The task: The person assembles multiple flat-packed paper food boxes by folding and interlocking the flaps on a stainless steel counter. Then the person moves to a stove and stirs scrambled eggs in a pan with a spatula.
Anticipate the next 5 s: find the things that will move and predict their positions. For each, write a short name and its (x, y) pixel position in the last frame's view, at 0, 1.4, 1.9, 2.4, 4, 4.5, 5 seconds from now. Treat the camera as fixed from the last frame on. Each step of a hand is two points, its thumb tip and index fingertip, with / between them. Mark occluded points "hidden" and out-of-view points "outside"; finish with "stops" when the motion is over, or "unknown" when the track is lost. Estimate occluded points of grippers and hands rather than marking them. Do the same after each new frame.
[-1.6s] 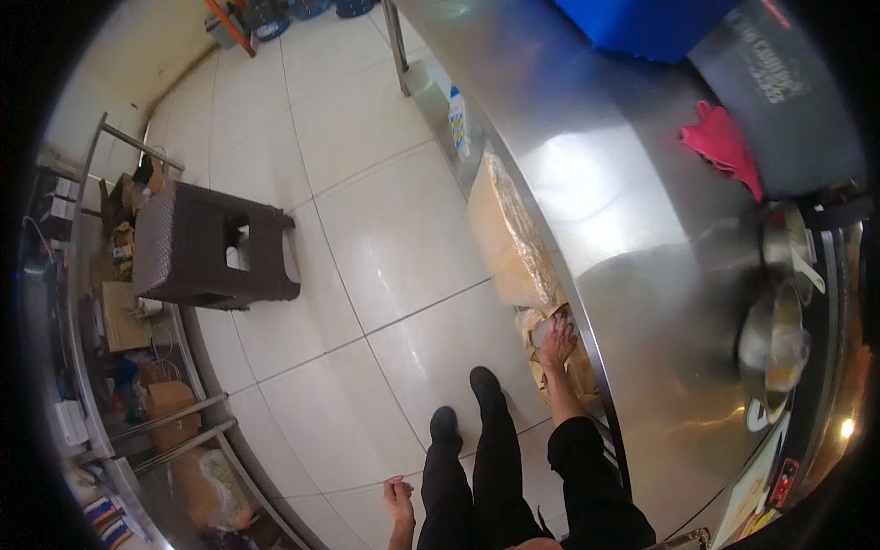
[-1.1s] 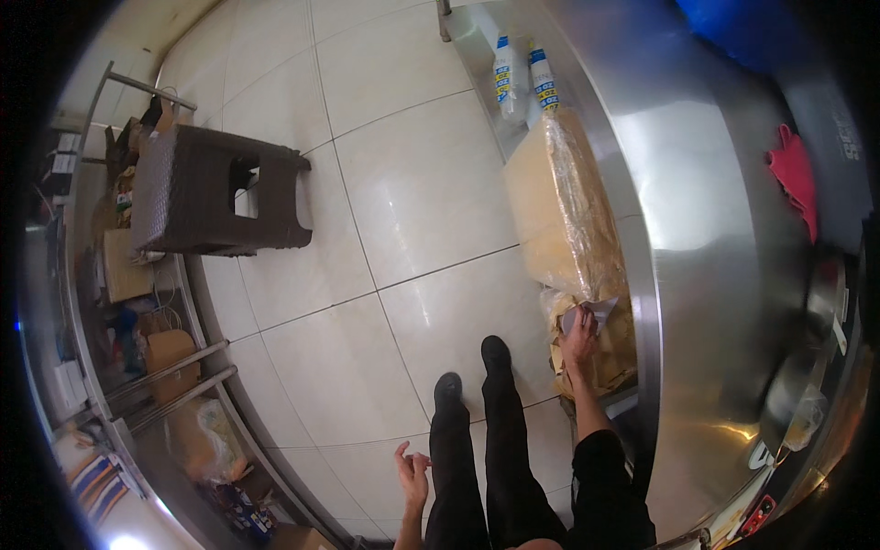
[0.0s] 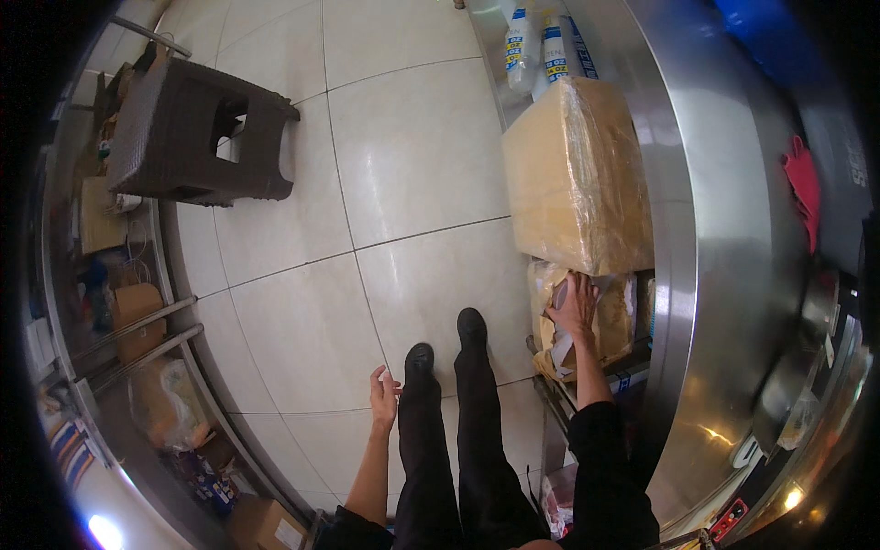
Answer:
stack of colorful flat box blanks: hidden (443, 453) (470, 458) (508, 502) (393, 507) (394, 529) (295, 548)
stack of colorful flat box blanks: hidden hidden hidden hidden (492, 368) (417, 482) (271, 482)
left hand: (387, 374)/(383, 367) (410, 424)/(375, 360) (441, 472)/(434, 443) (474, 514)/(473, 494) (368, 528)/(363, 509) outside/(377, 541) outside/(278, 530)
right hand: (552, 306)/(570, 272) (526, 463)/(543, 434) (578, 332)/(583, 319) (557, 296)/(576, 269) (588, 385)/(605, 343) (494, 532)/(337, 375) (211, 452)/(182, 433)

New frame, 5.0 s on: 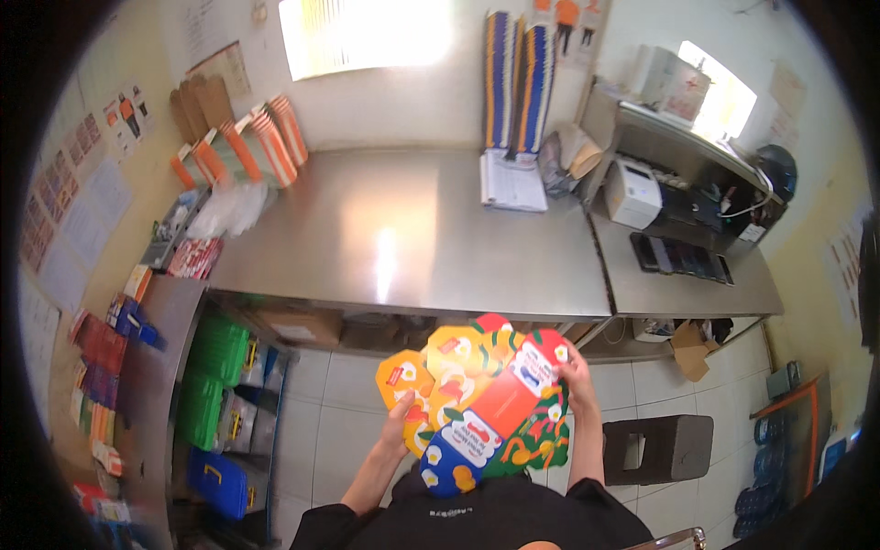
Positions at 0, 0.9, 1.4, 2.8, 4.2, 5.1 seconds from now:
stack of colorful flat box blanks: (410, 392) (439, 238) (433, 240) (424, 274) (416, 284) (419, 284)
stack of colorful flat box blanks: (498, 403) (436, 234) (428, 228) (423, 272) (426, 237) (426, 237)
left hand: (411, 389)/(430, 380) (412, 237)/(397, 224) (401, 245)/(389, 238) (311, 164)/(347, 153) (419, 320)/(413, 318) (403, 300)/(398, 300)
right hand: (553, 371)/(555, 339) (480, 250)/(497, 227) (466, 249)/(484, 235) (447, 319)/(436, 305) (428, 314)/(430, 313) (434, 303)/(441, 299)

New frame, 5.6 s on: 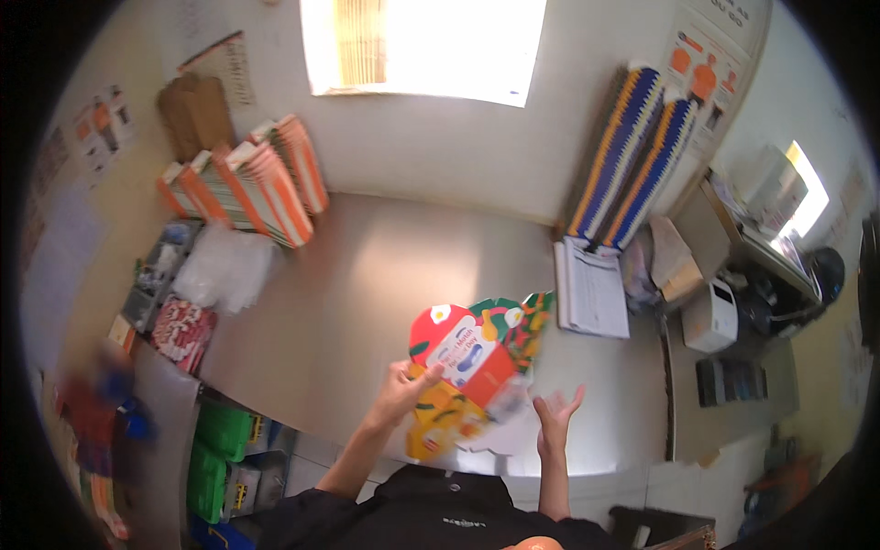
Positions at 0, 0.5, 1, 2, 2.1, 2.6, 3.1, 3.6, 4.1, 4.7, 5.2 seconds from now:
stack of colorful flat box blanks: (474, 371) (476, 397) (477, 408) (468, 421) (469, 416) (470, 421) (472, 413) (482, 378) (476, 402) (477, 402) (477, 395)
left hand: (438, 370)/(445, 365) (467, 447)/(481, 423) (461, 457)/(462, 452) (446, 454)/(442, 444) (446, 452)/(439, 441) (443, 453)/(456, 441) (451, 439)/(449, 422) (450, 398)/(451, 382) (445, 430)/(432, 398) (459, 472)/(468, 458) (472, 445)/(464, 441)
right hand: (536, 401)/(570, 383) (485, 439)/(485, 437) (484, 459)/(484, 456) (499, 456)/(502, 440) (494, 448)/(497, 433) (500, 453)/(490, 436) (492, 443)/(490, 423) (536, 395)/(565, 360) (506, 430)/(504, 428) (495, 463)/(486, 449) (479, 455)/(483, 442)

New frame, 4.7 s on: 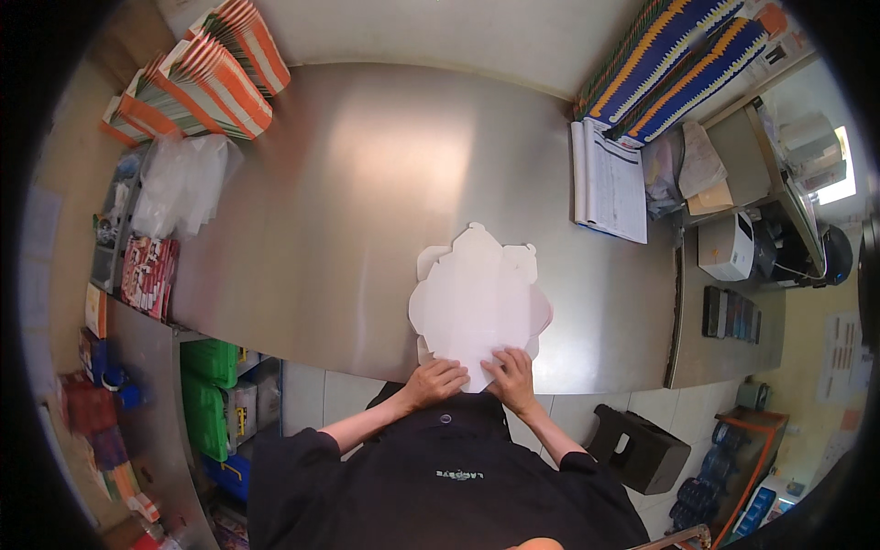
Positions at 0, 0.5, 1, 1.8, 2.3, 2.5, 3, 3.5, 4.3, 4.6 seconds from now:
stack of colorful flat box blanks: (477, 305) (478, 289) (479, 290) (481, 269) (491, 293) (501, 309) (556, 338) (470, 339) (465, 302) (461, 303)
left hand: (458, 388)/(468, 374) (471, 357)/(463, 352) (435, 339)/(449, 322) (443, 337)/(433, 320) (433, 314)/(434, 313) (441, 318)/(443, 317) (423, 304)/(423, 274) (455, 366)/(465, 354) (457, 371)/(452, 361) (433, 350)/(441, 336)
right hand: (496, 376)/(487, 362) (480, 368)/(483, 352) (505, 345)/(496, 326) (492, 335)/(496, 319) (639, 361)/(633, 357) (635, 406)/(639, 390) (538, 361)/(537, 317) (481, 357)/(477, 352) (478, 364)/(474, 337) (497, 350)/(483, 335)

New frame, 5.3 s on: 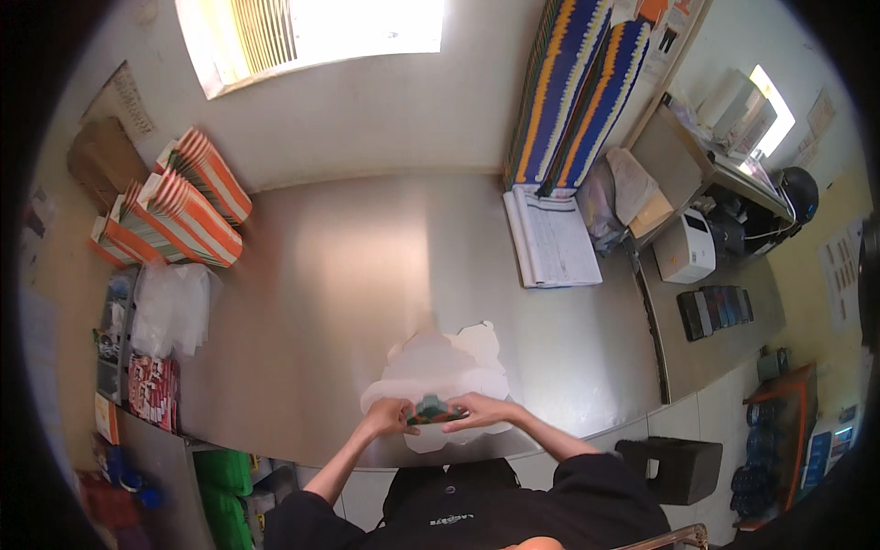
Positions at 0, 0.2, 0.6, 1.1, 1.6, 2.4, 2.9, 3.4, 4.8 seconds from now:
stack of colorful flat box blanks: (433, 385) (435, 394) (436, 408) (458, 409) stops
colorful paper food box: hidden hidden hidden (440, 397) (606, 399) (553, 363) (532, 381) (534, 376) (551, 421)
left hand: (421, 434)/(413, 412) (431, 469)/(433, 416) (492, 525)/(494, 458) (524, 478)/(512, 417) (571, 439)/(557, 410) (539, 405)/(521, 383) (552, 418)/(545, 396) (545, 401)/(535, 383) (560, 446)/(531, 408)
right hand: (446, 429)/(448, 417) (450, 442)/(446, 434) (454, 443)/(450, 436) (456, 402)/(453, 400) (634, 323)/(632, 303) (585, 387)/(589, 386) (571, 415)/(577, 403) (560, 402)/(568, 403) (567, 362)/(580, 368)

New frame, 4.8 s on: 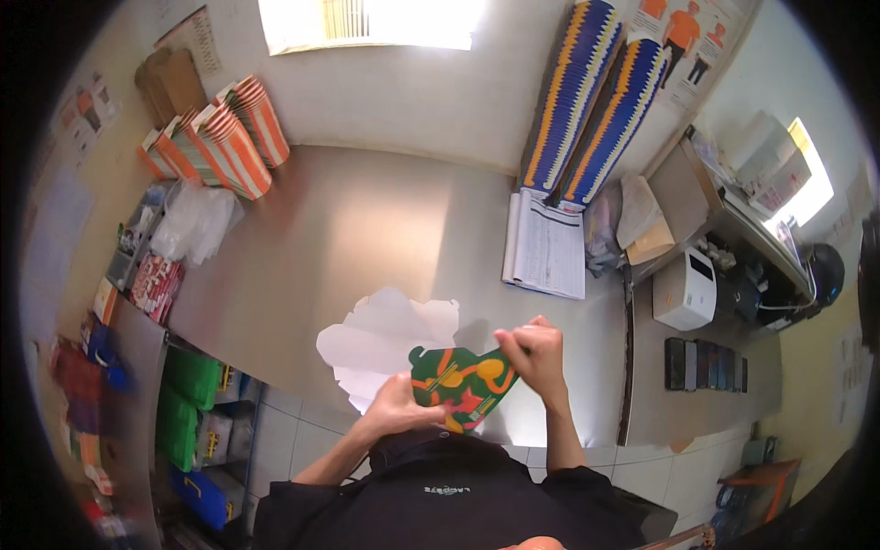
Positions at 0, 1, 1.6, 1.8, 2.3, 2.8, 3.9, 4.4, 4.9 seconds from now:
colorful paper food box: (462, 385) (482, 395) (479, 423) (472, 428) (514, 374) (498, 362) (458, 397) (473, 409) (499, 387)
left hand: (460, 412)/(448, 366) (475, 407)/(476, 373) (478, 436)/(489, 410) (481, 439)/(494, 414) (450, 361)/(404, 292) (461, 395)/(459, 371) (464, 417)/(469, 388) (469, 430)/(477, 405) (445, 421)/(453, 388)
right hand: (493, 331)/(509, 345) (522, 378)/(529, 374) (528, 436)/(517, 427) (524, 450)/(511, 409) (555, 395)/(531, 358) (533, 360)/(524, 345) (501, 403)/(495, 399) (516, 447)/(496, 376) (528, 360)/(521, 344)

